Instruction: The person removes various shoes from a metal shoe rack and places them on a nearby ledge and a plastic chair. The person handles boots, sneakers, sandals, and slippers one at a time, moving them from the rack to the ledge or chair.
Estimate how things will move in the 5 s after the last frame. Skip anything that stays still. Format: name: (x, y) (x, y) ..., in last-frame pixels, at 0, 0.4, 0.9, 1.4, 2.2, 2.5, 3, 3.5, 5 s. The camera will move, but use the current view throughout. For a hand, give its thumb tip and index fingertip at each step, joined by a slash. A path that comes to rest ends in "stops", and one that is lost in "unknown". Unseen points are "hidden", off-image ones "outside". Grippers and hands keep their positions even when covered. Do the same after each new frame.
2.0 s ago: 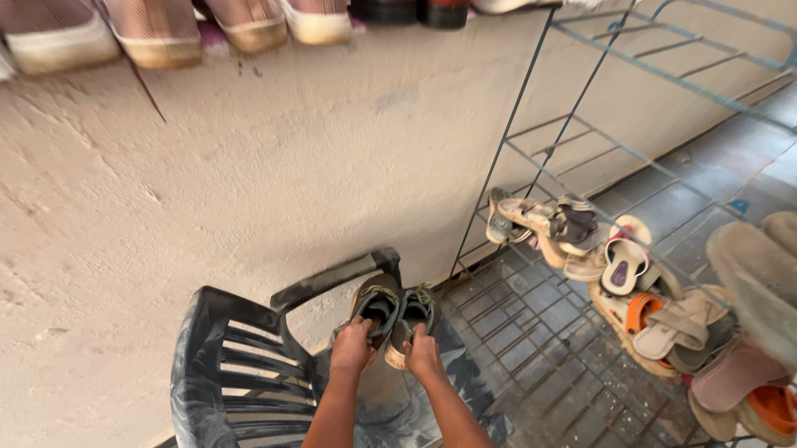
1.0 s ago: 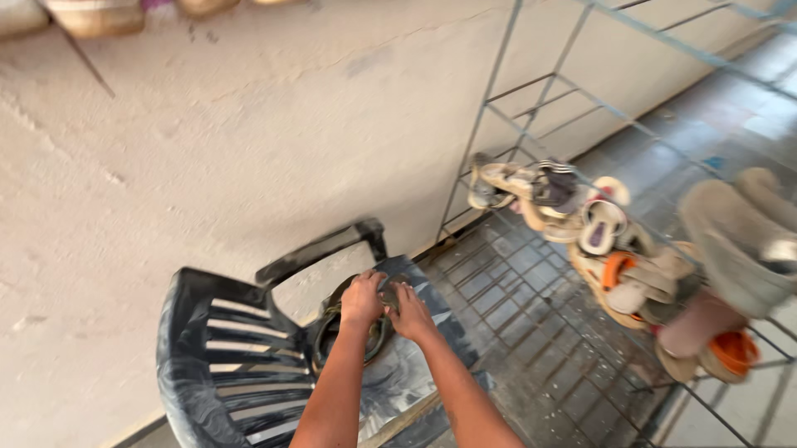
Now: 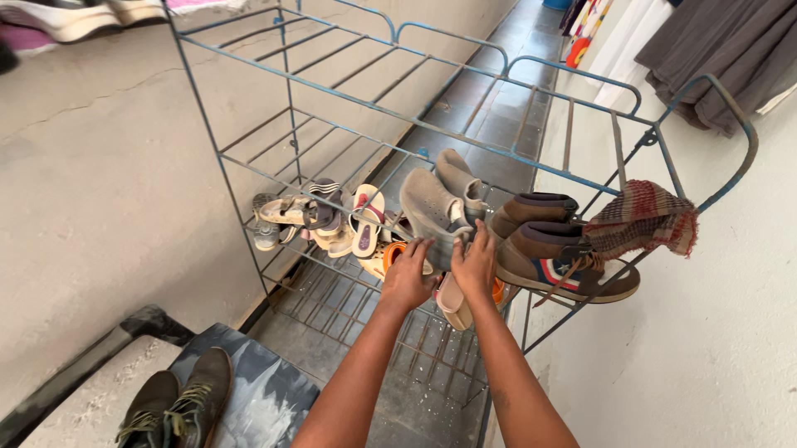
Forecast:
grey slip-on shoe: (431, 214) (431, 214) (411, 218) (230, 257) (94, 439) outside outside stops
grey slip-on shoe: (461, 184) (458, 189) (451, 182) (283, 243) (129, 428) (141, 434) (121, 441) stops
brown high-top sneaker: (563, 264) (563, 264) (563, 264) (563, 264) (563, 264) (563, 264) (563, 264) (563, 264) (578, 258)
left hand: (438, 280)/(431, 237) (452, 269)/(444, 233) (433, 263)/(415, 232) (245, 328)/(226, 295) outside outside outside (232, 352)/(230, 321) (520, 222)/(522, 201)
right hand: (456, 239)/(475, 220) (471, 226)/(477, 208) (446, 230)/(454, 211) (285, 296)/(298, 268) outside/(138, 438) outside outside (249, 366)/(245, 325) (513, 255)/(534, 244)

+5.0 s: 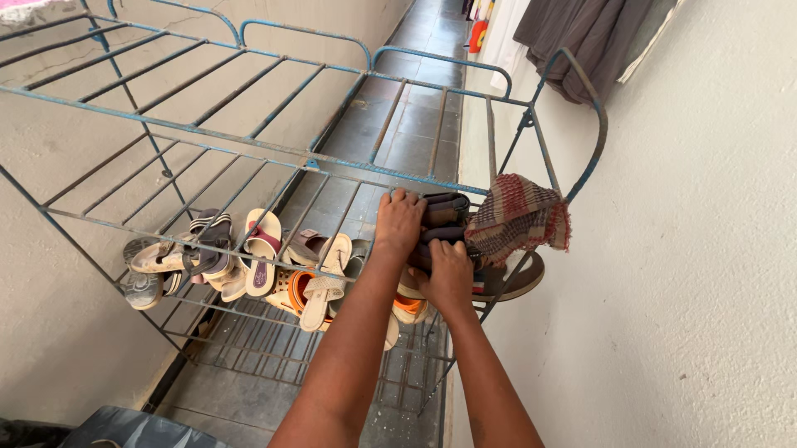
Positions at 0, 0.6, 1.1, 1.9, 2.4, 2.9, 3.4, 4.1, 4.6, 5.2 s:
brown high-top sneaker: (438, 210) (368, 241) (125, 342) outside outside outside outside stops
brown high-top sneaker: (479, 264) (433, 270) (215, 336) outside outside outside stops
left hand: (421, 230)/(419, 206) (348, 234)/(339, 217) (52, 360)/(26, 351) outside outside outside outside (230, 390)/(223, 354) (321, 349)/(314, 320) (338, 328)/(311, 305)
right hand: (413, 272)/(432, 257) (401, 276)/(413, 268) (147, 405)/(158, 389) outside outside outside outside (287, 355)/(299, 334) (365, 332)/(378, 315) (359, 323)/(391, 296)

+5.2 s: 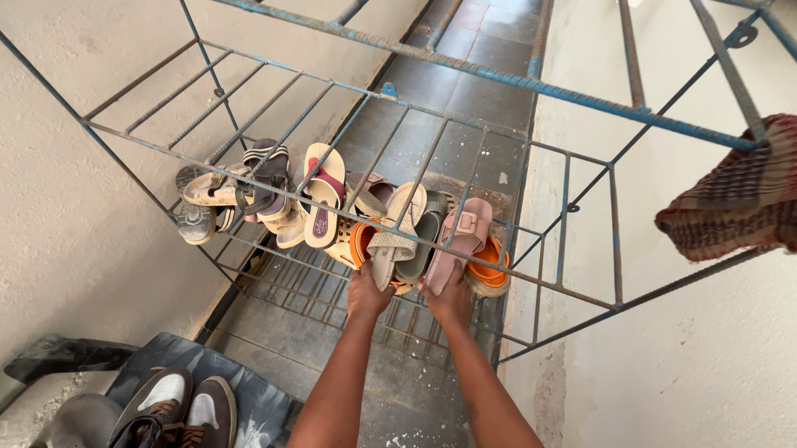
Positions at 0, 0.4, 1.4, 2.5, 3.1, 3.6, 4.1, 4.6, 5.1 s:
beige cross-strap sandal: (395, 234) (383, 245) outside outside stops
pink buckle slide: (458, 244) (456, 256) outside outside stops
grey-green cross-strap sandal: (421, 244) (421, 244) (421, 244) (421, 244) (421, 244) (423, 240) (397, 267) (254, 319) outside
left hand: (396, 288)/(366, 259) (380, 279)/(351, 271) outside outside/(44, 437) (334, 331)/(327, 300) (389, 308)/(382, 277) (352, 293)/(341, 280) (197, 356)/(199, 352) outside
right hand: (421, 286)/(460, 259) (433, 281)/(469, 268) outside outside/(102, 420) (368, 317)/(375, 298) (420, 272)/(435, 267) (404, 305)/(405, 302) (245, 382)/(252, 369) outside

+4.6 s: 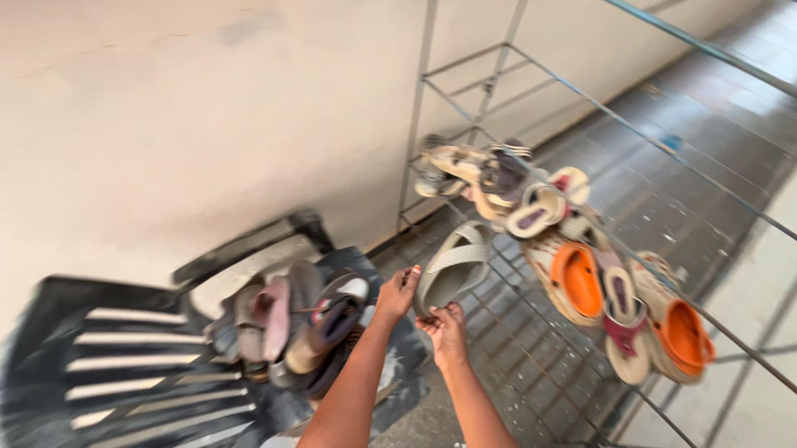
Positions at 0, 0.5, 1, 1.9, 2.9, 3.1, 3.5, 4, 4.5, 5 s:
grey-green cross-strap sandal: (452, 268) (299, 295) (295, 288) (302, 290) stops
cream flip-flop with maroon strap: (624, 326) (624, 326) (624, 326) (624, 326) (636, 333) (626, 335) (549, 327) (345, 289) (156, 278) (157, 301)
beige and orange clog: (671, 320) (671, 320) (671, 320) (671, 320) (678, 339) (670, 340) (577, 307) (373, 325) (257, 319) (239, 329)
left hand: (418, 270)/(410, 268) (299, 313)/(279, 301) (312, 308)/(296, 279) (569, 332)/(575, 301) (573, 340)/(586, 302) (587, 339)/(606, 301) (522, 318)/(544, 293) (307, 308)/(294, 277) (164, 312)/(125, 314) (166, 326)/(130, 329)
right hand: (434, 308)/(438, 302) (299, 326)/(308, 320) (322, 319)/(324, 300) (608, 352)/(622, 343) (637, 347)/(662, 340) (632, 355)/(654, 348) (549, 333)/(568, 320) (382, 284)/(393, 278) (249, 324)/(253, 308) (215, 375)/(202, 356)

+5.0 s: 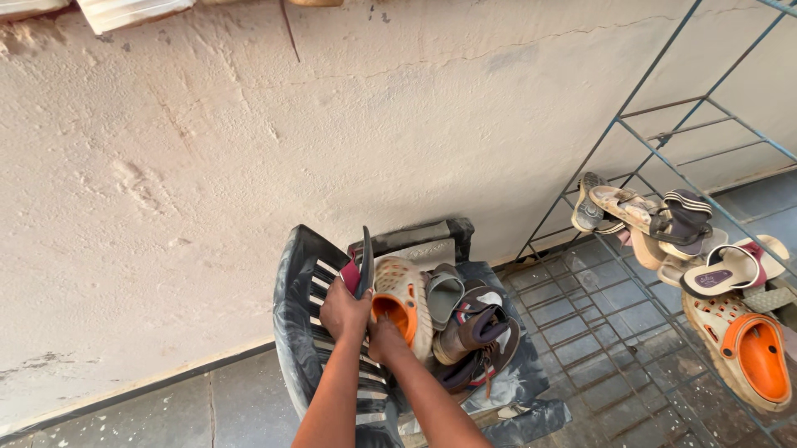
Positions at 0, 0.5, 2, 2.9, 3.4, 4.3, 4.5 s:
cream flip-flop with maroon strap: (359, 268) (411, 265) (455, 324) stops
beige and orange clog: (398, 309) (399, 325) stops
cream flip-flop with maroon strap: (732, 268) (732, 268) (732, 268) (739, 275) (719, 280) (490, 268) (428, 271)
left hand: (371, 290)/(345, 285) (418, 289)/(405, 280) (602, 341)/(607, 323) (700, 307)/(673, 277) (685, 306)/(673, 300) (464, 288)/(450, 276) (419, 283)/(406, 275)
right hand: (375, 342)/(365, 323) (417, 315)/(423, 276) (597, 349)/(605, 336) (737, 355)/(750, 341) (722, 329)/(722, 323) (504, 295)/(503, 287) (443, 297)/(444, 287)

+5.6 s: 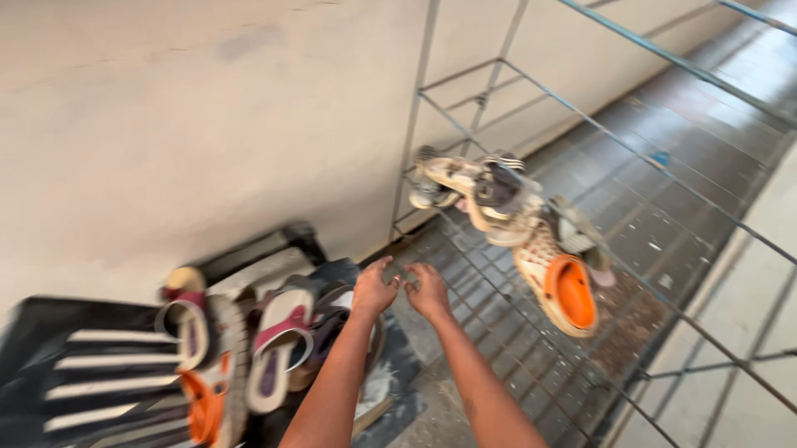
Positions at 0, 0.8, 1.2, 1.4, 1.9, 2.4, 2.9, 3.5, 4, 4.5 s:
grey-green cross-strap sandal: (577, 234) (577, 246) (594, 251) (543, 251) (410, 271) (225, 307) (169, 323) (172, 343) stops
beige and orange clog: (558, 283) (558, 283) (558, 283) (558, 283) (558, 283) (558, 283) (558, 283) (558, 283) (561, 287) (564, 304)
left hand: (397, 278)/(389, 257) (530, 282)/(527, 262) (521, 279)/(515, 259) (498, 266)/(489, 241) (388, 276)/(382, 266) (203, 324)/(197, 325) (183, 339)/(151, 334) (422, 279)/(414, 259) (535, 297)/(529, 278) (522, 292)/(515, 273)
right hand: (406, 283)/(408, 267) (591, 273)/(621, 272) (621, 279)/(618, 285) (591, 277)/(583, 280) (450, 242)/(452, 238) (229, 336)/(252, 290) (212, 354)/(197, 328) (434, 282)/(436, 267) (545, 301)/(557, 295) (550, 297)/(558, 302)

